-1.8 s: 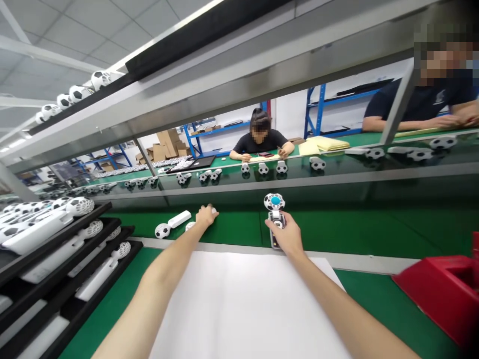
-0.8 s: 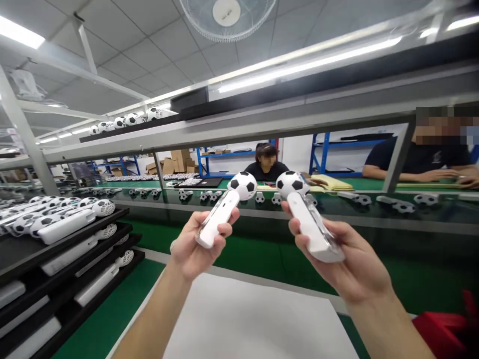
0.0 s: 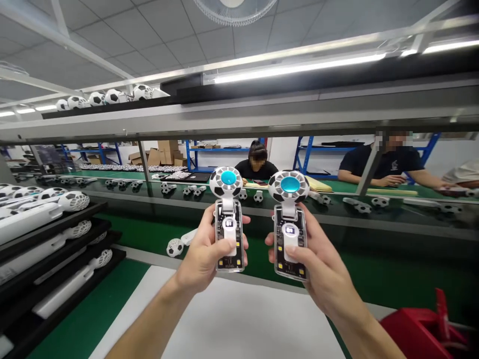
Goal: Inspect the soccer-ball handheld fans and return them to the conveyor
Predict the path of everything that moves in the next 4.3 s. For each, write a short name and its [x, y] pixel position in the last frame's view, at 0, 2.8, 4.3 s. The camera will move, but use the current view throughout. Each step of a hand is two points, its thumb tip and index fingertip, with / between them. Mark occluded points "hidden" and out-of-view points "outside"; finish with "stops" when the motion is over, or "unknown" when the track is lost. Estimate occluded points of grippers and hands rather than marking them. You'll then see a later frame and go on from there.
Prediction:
soccer-ball handheld fan: [290, 223] hidden [248, 244]
soccer-ball handheld fan: [228, 217] [220, 242] [218, 243]
left hand: [239, 239]/[232, 212] [214, 225]/[212, 228] [237, 234]/[239, 231]

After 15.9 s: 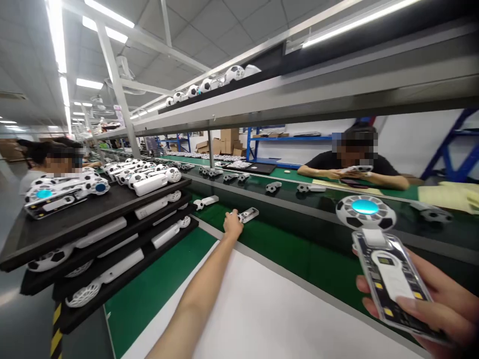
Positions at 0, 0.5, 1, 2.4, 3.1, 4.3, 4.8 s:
soccer-ball handheld fan: hidden [424, 257] [438, 263] outside outside outside [465, 309]
soccer-ball handheld fan: [244, 216] [260, 223] [278, 220] [395, 232] [395, 241] [339, 236] [285, 227]
left hand: [245, 221]/[238, 213] [251, 221]/[264, 212] [280, 230]/[273, 221] [398, 274]/[350, 205] [419, 283]/[359, 211] [357, 230]/[337, 225] [273, 198]/[266, 203]

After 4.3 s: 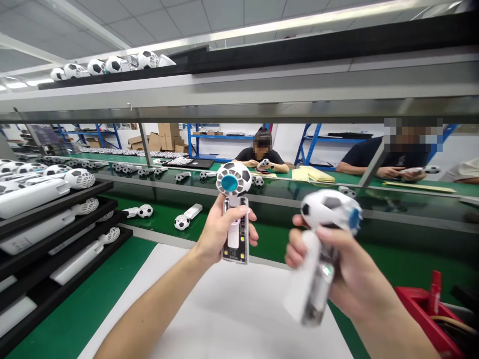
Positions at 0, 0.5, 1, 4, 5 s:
soccer-ball handheld fan: [322, 254] [296, 234] [284, 225] hidden [363, 252]
soccer-ball handheld fan: [235, 210] [138, 210] hidden [346, 244] [346, 244]
soccer-ball handheld fan: [188, 216] [188, 216] [188, 216] hidden [304, 213]
soccer-ball handheld fan: [138, 211] [138, 211] [138, 211] [221, 190] [244, 204]
left hand: [247, 203]/[239, 203] [179, 189]/[172, 195] unknown

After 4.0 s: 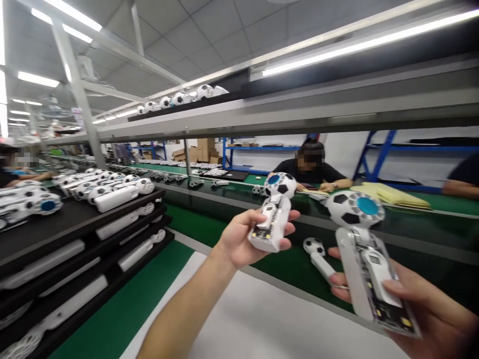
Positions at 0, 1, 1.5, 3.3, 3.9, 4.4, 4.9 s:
soccer-ball handheld fan: hidden [395, 257] [394, 258] [463, 334] [353, 275] [355, 270] [387, 292]
soccer-ball handheld fan: [273, 210] [302, 229] [306, 232] [256, 248] [258, 238] [254, 235] [263, 242]
left hand: [270, 220]/[287, 205] [319, 264]/[302, 218] [329, 265]/[309, 222] [273, 227]/[264, 227] [270, 243]/[258, 228] [257, 244]/[254, 238] [260, 245]/[260, 242]

